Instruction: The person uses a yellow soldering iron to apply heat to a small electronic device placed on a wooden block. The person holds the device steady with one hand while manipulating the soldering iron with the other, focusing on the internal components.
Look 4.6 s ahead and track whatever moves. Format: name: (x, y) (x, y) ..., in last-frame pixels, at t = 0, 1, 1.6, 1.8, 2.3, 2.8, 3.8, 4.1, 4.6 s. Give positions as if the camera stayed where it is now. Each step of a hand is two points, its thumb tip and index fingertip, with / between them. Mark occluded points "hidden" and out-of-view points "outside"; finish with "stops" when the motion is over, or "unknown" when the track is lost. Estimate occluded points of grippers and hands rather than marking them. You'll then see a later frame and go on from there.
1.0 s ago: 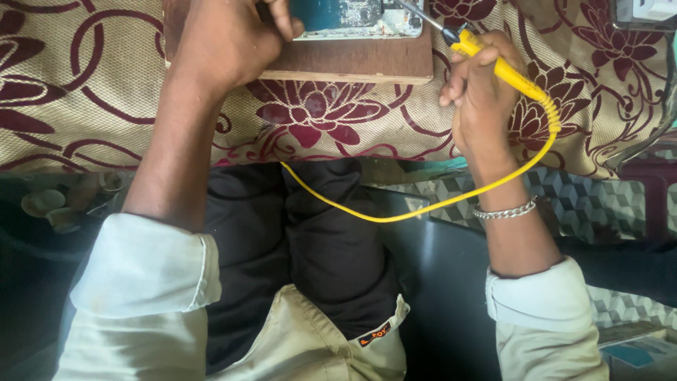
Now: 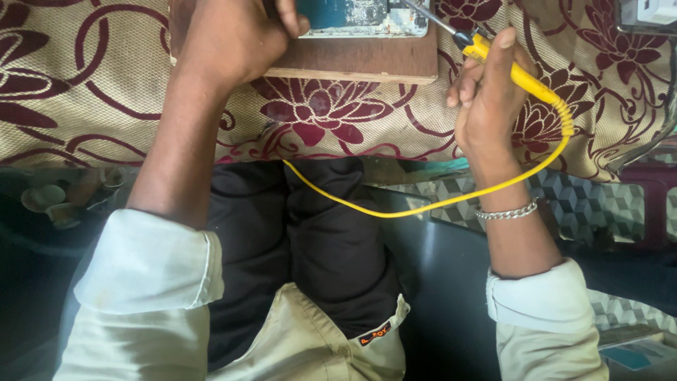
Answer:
right hand: (513, 40)/(483, 60) (507, 55)/(472, 54) (472, 45)/(466, 70) (491, 38)/(475, 61) (497, 36)/(485, 57) (481, 37)/(474, 60) (494, 34)/(477, 56) (484, 38)/(474, 56) (524, 37)/(494, 54)

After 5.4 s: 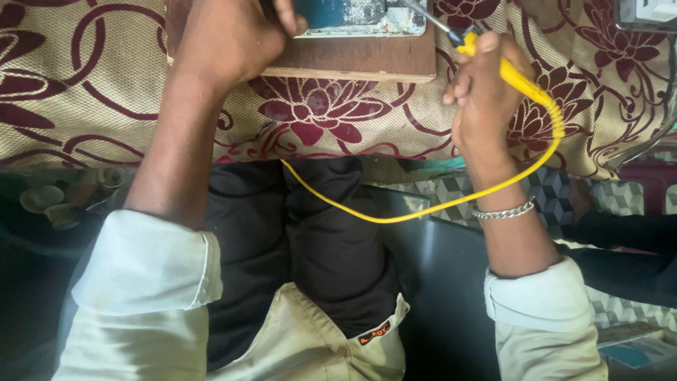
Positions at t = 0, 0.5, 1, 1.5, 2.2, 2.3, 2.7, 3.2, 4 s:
yellow soldering iron: (488, 57) (494, 60) (494, 57) (499, 64) (489, 60) (489, 60) (501, 61) (503, 66) (497, 65)
left hand: (300, 20)/(293, 22) (299, 24)/(292, 21) (288, 18)/(297, 19) (283, 14)/(301, 8) (299, 20)/(279, 4) (299, 19)/(293, 3) (296, 17)/(306, 7) (278, 14)/(297, 8) (277, 15)/(294, 18)
right hand: (495, 38)/(477, 59) (497, 36)/(482, 54) (504, 37)/(482, 53) (505, 35)/(491, 47) (493, 39)/(476, 60) (494, 40)/(477, 60) (521, 43)/(492, 55) (521, 37)/(490, 69) (507, 38)/(487, 68)

